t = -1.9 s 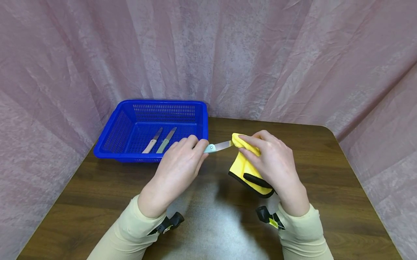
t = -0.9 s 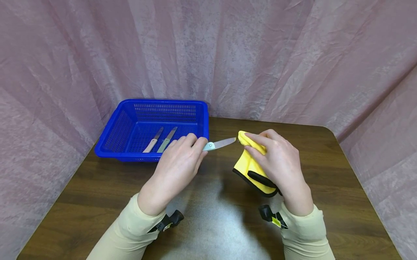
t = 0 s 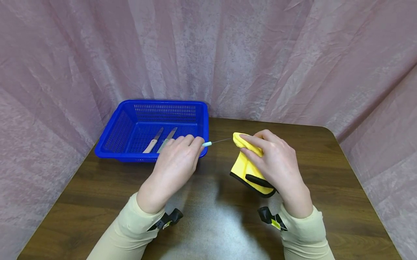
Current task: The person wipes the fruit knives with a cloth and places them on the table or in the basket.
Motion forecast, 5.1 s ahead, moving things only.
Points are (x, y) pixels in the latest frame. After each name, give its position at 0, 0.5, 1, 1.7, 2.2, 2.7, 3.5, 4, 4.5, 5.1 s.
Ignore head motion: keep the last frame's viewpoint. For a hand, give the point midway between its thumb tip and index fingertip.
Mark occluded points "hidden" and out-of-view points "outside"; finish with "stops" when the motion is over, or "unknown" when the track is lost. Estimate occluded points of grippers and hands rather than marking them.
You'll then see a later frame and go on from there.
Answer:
fruit knife with light blue handle: (210, 144) (208, 145) (208, 146) (212, 152) (213, 152) (214, 152) (211, 149) (209, 148) stops
yellow cloth with black trim: (250, 165) (248, 167) (245, 169) (237, 173) (238, 174) (239, 173) (244, 172) (246, 170) (248, 168) (250, 167)
left hand: (200, 146) (197, 148) (201, 149) (207, 153) (208, 154) (207, 153) (205, 151) (203, 150) stops
right hand: (239, 143) (236, 145) (232, 147) (224, 152) (223, 154) (225, 153) (231, 150) (234, 148) (237, 146) (241, 144)

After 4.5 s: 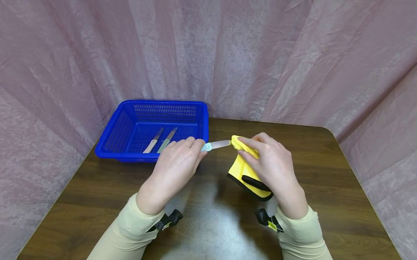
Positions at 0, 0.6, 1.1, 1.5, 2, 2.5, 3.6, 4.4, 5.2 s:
fruit knife with light blue handle: (208, 147) (208, 146) (210, 148) (211, 150) (212, 151) (212, 149) (209, 146) (208, 145) (198, 137)
yellow cloth with black trim: (248, 168) (250, 167) (241, 171) (237, 174) (237, 174) (240, 173) (246, 170) (250, 168) (250, 171)
left hand: (202, 149) (201, 149) (204, 150) (206, 151) (207, 152) (205, 152) (202, 149) (201, 147) (191, 142)
right hand: (237, 146) (240, 144) (230, 149) (223, 153) (223, 153) (227, 151) (234, 147) (240, 144) (239, 148)

